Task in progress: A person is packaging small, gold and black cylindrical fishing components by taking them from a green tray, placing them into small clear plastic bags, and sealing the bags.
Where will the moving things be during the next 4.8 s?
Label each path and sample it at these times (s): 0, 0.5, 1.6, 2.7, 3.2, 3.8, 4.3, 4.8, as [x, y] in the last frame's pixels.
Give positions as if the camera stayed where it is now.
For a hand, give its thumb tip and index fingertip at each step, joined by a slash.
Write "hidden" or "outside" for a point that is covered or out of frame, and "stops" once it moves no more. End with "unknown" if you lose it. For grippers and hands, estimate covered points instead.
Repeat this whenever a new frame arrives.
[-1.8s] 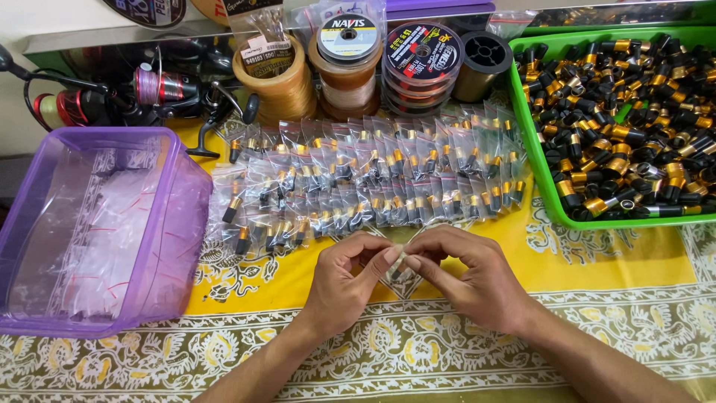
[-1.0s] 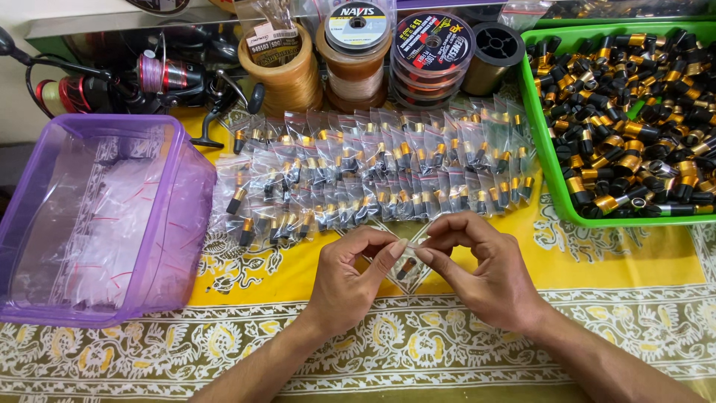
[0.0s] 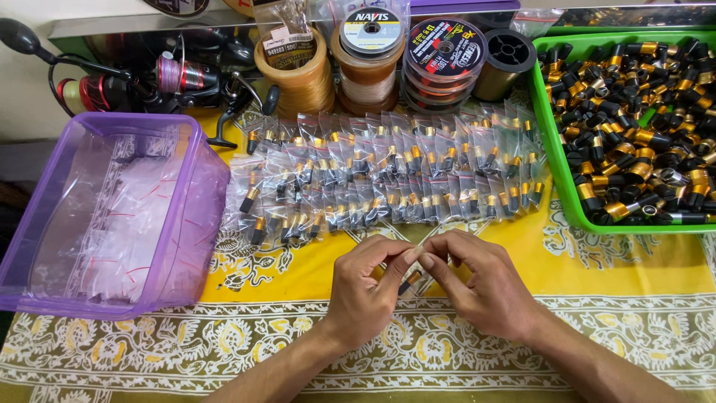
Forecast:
small clear zip bag with gold and black component: [412, 274] [410, 278] [284, 164] [319, 123] stops
small clear zip bag: hidden hidden hidden hidden hidden hidden [134, 164] [159, 195]
left hand: [416, 257]/[418, 255] [409, 259]/[412, 251] [276, 144]/[263, 150] [321, 123]/[314, 125] [274, 136]/[269, 129] [105, 196]/[156, 161] [106, 170]/[131, 167] [166, 211]/[162, 203]
right hand: [423, 262]/[424, 262] [424, 261]/[445, 276] [405, 287]/[414, 285] stops

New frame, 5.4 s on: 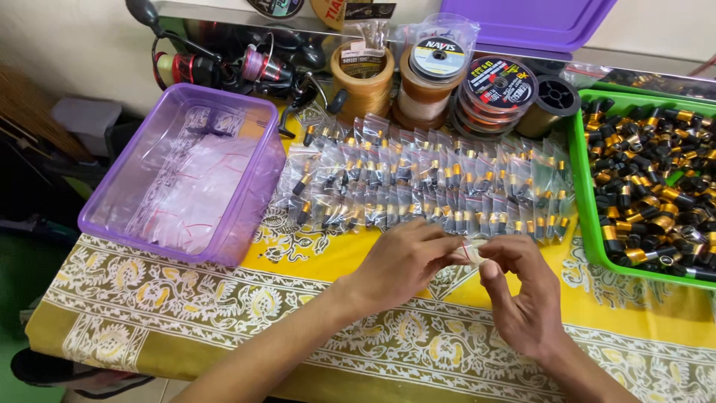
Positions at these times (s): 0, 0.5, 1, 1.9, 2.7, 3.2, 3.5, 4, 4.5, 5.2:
small clear zip bag: [470, 253] [460, 255] [454, 258] [452, 263] [446, 266] [447, 268] [445, 270] [447, 268] [439, 249] [449, 250]
gold and black cylindrical component: hidden hidden hidden hidden hidden hidden [647, 160] outside [543, 224] [459, 247]
left hand: [458, 260]/[461, 242] [453, 264]/[461, 240] [457, 270]/[457, 242] [454, 269]/[462, 239] [457, 277]/[459, 244] [456, 283]/[453, 253] [457, 282]/[454, 252] [458, 281]/[455, 248] [452, 264]/[447, 228] [452, 263]/[451, 231]
right hand: [488, 264]/[484, 251] [458, 267]/[459, 255] [453, 266]/[450, 264] [453, 269]/[452, 254] [609, 185]/[604, 176] [663, 155]/[656, 144] [649, 156]/[656, 146] outside [544, 239]/[540, 220] [470, 261]/[464, 241]

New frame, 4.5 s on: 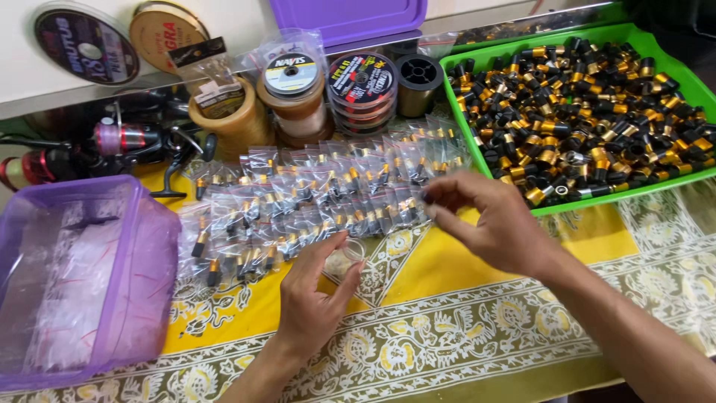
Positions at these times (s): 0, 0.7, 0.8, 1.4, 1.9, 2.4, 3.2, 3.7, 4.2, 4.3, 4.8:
small clear zip bag: [345, 260] [361, 257] [361, 258] [372, 272] [374, 273] [372, 275] [369, 276] [373, 283] [373, 280] [373, 279] [368, 264]
gold and black cylindrical component: [426, 200] [363, 251] [358, 258] [368, 274] [371, 274] [367, 276] [364, 280] [365, 283] [367, 285] [368, 285] [365, 274]
left hand: [361, 269]/[345, 236] [360, 269]/[347, 238] [362, 271]/[350, 239] [356, 263]/[363, 255] [355, 262]/[361, 260] [354, 264]/[359, 261] [350, 264]/[354, 264] [363, 276]/[364, 276] [361, 267]/[367, 269] [359, 267]/[367, 272] [362, 268]/[367, 252]
right hand: [432, 214]/[424, 197] [371, 262]/[363, 243] [366, 271]/[361, 253] [377, 261]/[374, 244] [380, 261]/[377, 243] [377, 265]/[373, 244] [372, 268]/[375, 267] [371, 277]/[376, 278] [378, 261]/[380, 268] [379, 260]/[379, 270] [386, 250]/[374, 250]

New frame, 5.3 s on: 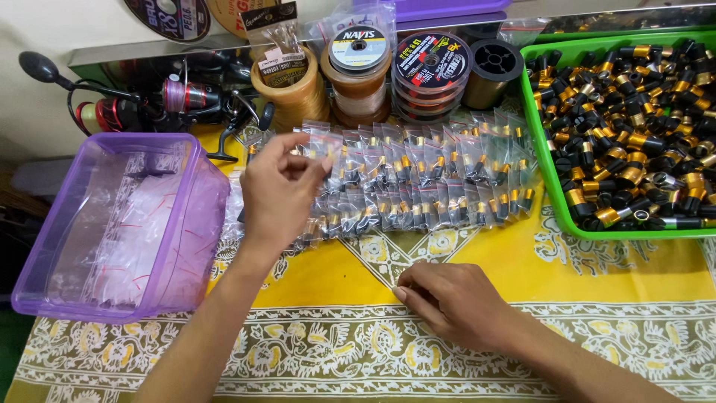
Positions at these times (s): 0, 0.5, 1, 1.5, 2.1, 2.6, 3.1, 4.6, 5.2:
small clear zip bag: [321, 149] [332, 133] stops
gold and black cylindrical component: [327, 163] [331, 153] [334, 144] [337, 137] stops
small clear zip bag: hidden hidden hidden hidden hidden [143, 219] [147, 187] [406, 264] [411, 266]
left hand: [333, 161]/[317, 141] [344, 130]/[334, 125] [336, 142]/[326, 131] [160, 203]/[155, 192] [136, 234]/[137, 217] [145, 237]/[145, 204] [155, 214]/[153, 200] [412, 279]/[406, 248] [404, 258]/[411, 253]
right hand: [401, 293]/[405, 290] [402, 298]/[405, 293] [400, 299]/[403, 293] [395, 300]/[397, 296] [402, 295]/[408, 295] [406, 291]/[411, 290] [396, 298]/[399, 294] [430, 256]/[426, 261] [427, 269]/[423, 249]

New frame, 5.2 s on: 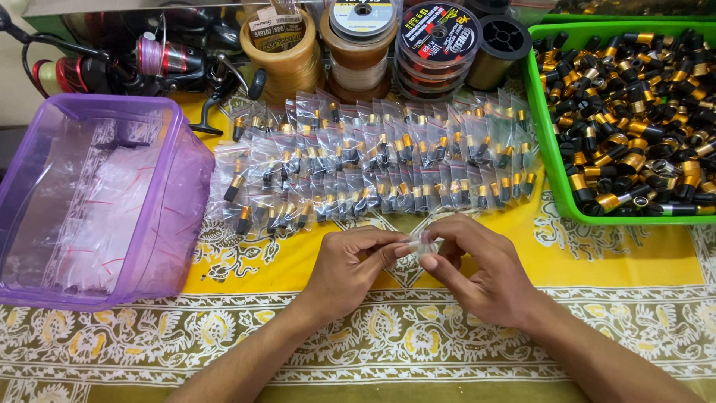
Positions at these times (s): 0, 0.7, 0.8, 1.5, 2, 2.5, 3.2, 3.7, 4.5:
small clear zip bag: [414, 250] [403, 255] [403, 256] [407, 265] [408, 265] [409, 259] [410, 256] [395, 243] [394, 250]
gold and black cylindrical component: hidden hidden hidden hidden hidden [626, 92] [482, 201] [428, 234] [398, 250]
left hand: [407, 241]/[414, 236] [425, 276]/[424, 233] [427, 277]/[423, 233] [428, 278]/[426, 244] [426, 274]/[424, 246] [423, 270]/[416, 243] [425, 265]/[417, 237] [412, 253]/[403, 217] [415, 264]/[410, 226]
right hand: [430, 252]/[426, 232] [423, 279]/[411, 250] [425, 278]/[411, 250] [537, 145]/[533, 133] [620, 87]/[632, 84] [635, 86]/[644, 94] [495, 201]/[483, 192] [434, 237]/[437, 220] [410, 265]/[407, 253]

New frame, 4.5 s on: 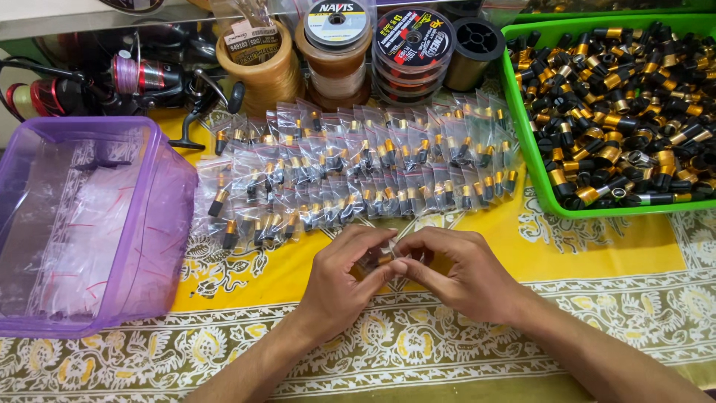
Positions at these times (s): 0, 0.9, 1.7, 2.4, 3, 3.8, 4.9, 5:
small clear zip bag: [378, 256] [393, 264] [397, 262] [396, 275] [392, 276] [393, 255] [324, 113] [324, 114]
gold and black cylindrical component: [383, 255] [394, 264] [398, 266] [394, 281] [389, 284] [396, 262] [334, 121] [332, 122]
left hand: [400, 268]/[394, 230] [392, 253]/[397, 250] [393, 253]/[398, 252] [392, 256]/[394, 260] [388, 257]/[392, 251] [384, 244]/[390, 246] [321, 105]/[315, 97] [323, 107]/[316, 100]
right hand: [394, 270]/[391, 258] [403, 261]/[398, 258] [408, 258]/[406, 246] [404, 261]/[402, 259] [408, 260]/[417, 265] [417, 243]/[413, 246] [396, 272]/[394, 260] [394, 274]/[394, 262]

